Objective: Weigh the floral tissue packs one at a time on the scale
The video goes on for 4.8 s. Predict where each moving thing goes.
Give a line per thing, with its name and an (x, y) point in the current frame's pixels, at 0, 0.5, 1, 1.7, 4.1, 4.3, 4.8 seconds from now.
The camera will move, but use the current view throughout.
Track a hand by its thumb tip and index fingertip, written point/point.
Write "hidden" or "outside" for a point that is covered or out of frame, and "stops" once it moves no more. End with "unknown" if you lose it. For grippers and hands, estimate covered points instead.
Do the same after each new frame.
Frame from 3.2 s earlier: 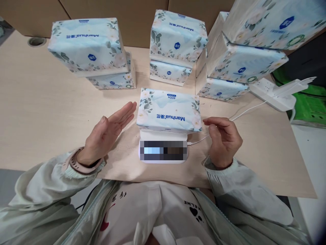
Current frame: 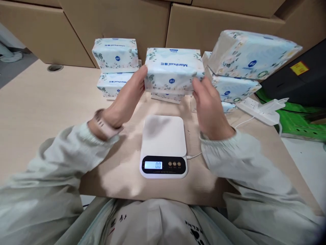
floral tissue pack: (174, 70) (111, 65) stops
floral tissue pack: (167, 97) (167, 97) (167, 97) (167, 97) (168, 88) (168, 102) (165, 123)
left hand: (149, 65)/(167, 63) (132, 140)/(136, 117) (123, 133)/(131, 116) (116, 132)/(129, 116) (153, 71)/(165, 76) (133, 106)/(151, 100) (103, 123)/(120, 112)
right hand: (193, 89)/(185, 74) (209, 143)/(198, 130) (219, 144)/(202, 138) (219, 145)/(202, 141) (181, 87)/(174, 81) (192, 119)/(186, 99) (220, 141)/(209, 126)

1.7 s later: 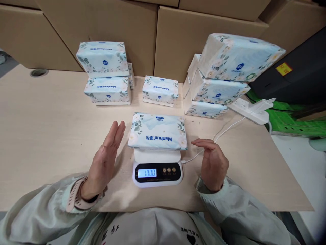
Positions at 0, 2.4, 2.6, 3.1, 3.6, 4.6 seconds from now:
floral tissue pack: (160, 91) (160, 92) (158, 108) (157, 129) stops
left hand: (104, 142)/(119, 123) (143, 76)/(156, 80) (119, 116)/(140, 108) (89, 134)/(108, 120) (92, 132)/(113, 128) (104, 134)/(114, 128)
right hand: (212, 149)/(195, 146) (172, 92)/(166, 85) (183, 126)/(177, 105) (213, 146)/(201, 131) (216, 148)/(198, 144) (207, 143)/(199, 135)

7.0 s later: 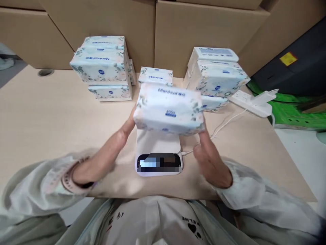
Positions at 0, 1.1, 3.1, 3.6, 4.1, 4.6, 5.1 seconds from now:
floral tissue pack: (170, 109) (156, 62) stops
floral tissue pack: (219, 78) (219, 78) (219, 78) (182, 101) (160, 122) stops
left hand: (121, 141)/(142, 115) (103, 134)/(127, 117) unknown
right hand: (192, 133)/(197, 100) (206, 139)/(193, 126) (276, 74)/(260, 68) (208, 135)/(216, 107) (208, 134)/(203, 117) (206, 139)/(193, 130) (201, 141)/(192, 137)

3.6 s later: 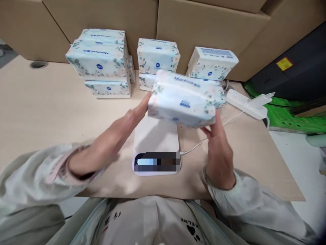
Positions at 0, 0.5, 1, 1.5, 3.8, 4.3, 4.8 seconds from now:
floral tissue pack: (183, 100) (159, 121) (159, 121) (159, 121) (153, 91) (156, 87) (156, 87)
floral tissue pack: (220, 97) (220, 97) (220, 97) (220, 97) (220, 97) (220, 97) (206, 96)
left hand: (127, 123)/(148, 102) (88, 128)/(120, 110) (93, 132)/(125, 114) (100, 125)/(127, 119) (140, 91)/(148, 88) (166, 89)/(170, 81) unknown
right hand: (208, 135)/(217, 108) (208, 134)/(203, 117) (205, 139)/(193, 130) (200, 141)/(191, 137) (170, 91)/(167, 86) (229, 89)/(219, 93) (228, 108)/(221, 96)

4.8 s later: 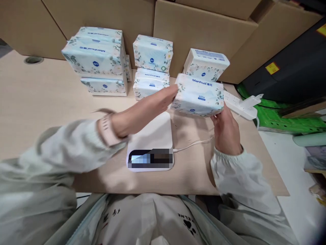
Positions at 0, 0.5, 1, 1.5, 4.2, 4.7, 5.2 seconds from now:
floral tissue pack: (199, 96) (157, 120) (152, 68) stops
floral tissue pack, barcode side up: (206, 65) (206, 65) (206, 65) (206, 65) (208, 67) (215, 80) (154, 121)
right hand: (219, 107)/(213, 96) (183, 140)/(183, 118) (196, 135)/(190, 121) (198, 135)/(193, 132) (228, 62)/(210, 67) unknown

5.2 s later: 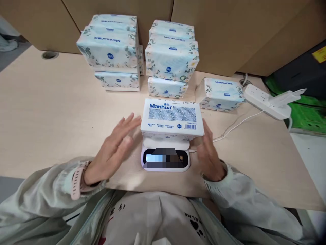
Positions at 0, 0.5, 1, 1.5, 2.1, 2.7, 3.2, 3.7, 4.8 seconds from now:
floral tissue pack, barcode side up: (172, 119) (172, 118) (172, 118) (172, 118) (172, 118) (172, 118) (172, 119) (93, 97) (95, 109)
floral tissue pack: (220, 95) (220, 95) (220, 95) (220, 95) (220, 95) (220, 95) (220, 95) (220, 95) (232, 98)
left hand: (135, 138)/(144, 122) (116, 116)/(127, 118) (116, 116)/(128, 118) (119, 119)/(129, 118) (118, 118)/(130, 118) (116, 116)/(129, 118) (123, 121)/(136, 114) (49, 111)/(80, 117) (199, 98)/(227, 102)
right hand: (194, 145)/(197, 121) (230, 135)/(218, 125) (226, 133)/(216, 126) (226, 134)/(216, 125) (228, 135)/(217, 126) (223, 135)/(213, 127) (198, 142)/(199, 121) (112, 130)/(113, 94) (248, 132)/(245, 104)

